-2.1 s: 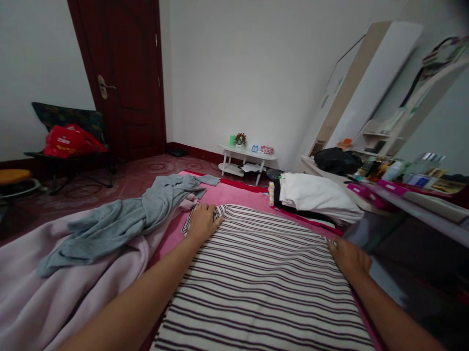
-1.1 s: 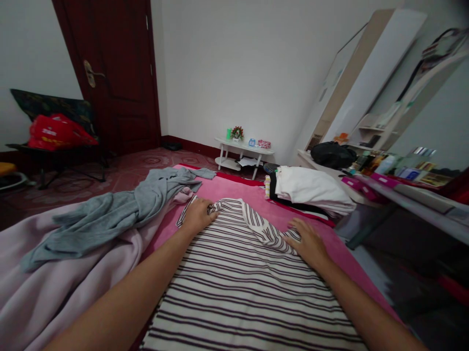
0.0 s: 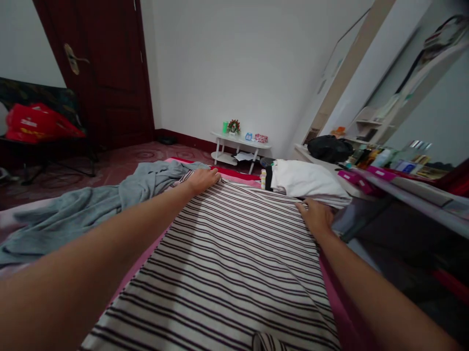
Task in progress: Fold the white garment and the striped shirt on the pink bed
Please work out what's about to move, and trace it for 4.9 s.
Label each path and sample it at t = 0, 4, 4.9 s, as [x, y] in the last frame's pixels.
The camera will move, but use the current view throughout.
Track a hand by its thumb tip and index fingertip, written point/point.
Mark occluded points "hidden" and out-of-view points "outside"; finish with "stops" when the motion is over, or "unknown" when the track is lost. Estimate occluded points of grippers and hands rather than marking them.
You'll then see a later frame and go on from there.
left hand: [213, 179]/[217, 180] [254, 262]/[253, 237] [192, 207]/[191, 197]

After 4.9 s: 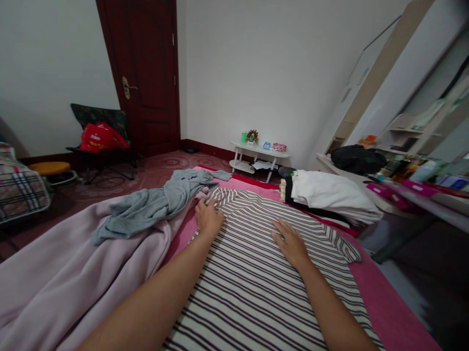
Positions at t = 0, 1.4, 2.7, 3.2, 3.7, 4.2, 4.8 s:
black and white striped shirt: [258, 265] [258, 269] [265, 279] [268, 280] [271, 278] [277, 283] [283, 258]
left hand: [219, 210]/[218, 202] [227, 208]/[226, 202] [185, 328]/[201, 277] outside outside outside [281, 303]/[286, 306]
right hand: [273, 233]/[272, 223] [275, 233]/[273, 225] [278, 225]/[282, 217] [266, 214]/[270, 215] [270, 209]/[271, 207] [268, 211]/[270, 204] [279, 214]/[283, 205]

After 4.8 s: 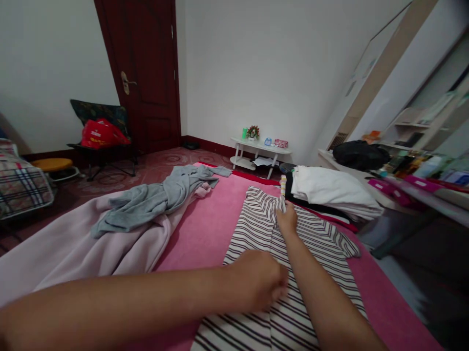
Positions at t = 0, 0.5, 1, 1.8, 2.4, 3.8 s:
black and white striped shirt: [282, 253] [279, 256] [278, 252] [273, 251] [282, 254] [287, 296]
left hand: [278, 296]/[283, 299] [267, 232]/[260, 217] [266, 230]/[260, 217] [247, 221]/[255, 217] [246, 222]/[254, 216] [268, 237]/[270, 223]
right hand: [279, 210]/[284, 201] [279, 205]/[275, 195] [261, 189]/[263, 188] [251, 196]/[240, 195] [278, 197]/[279, 194] [320, 212]/[322, 208]

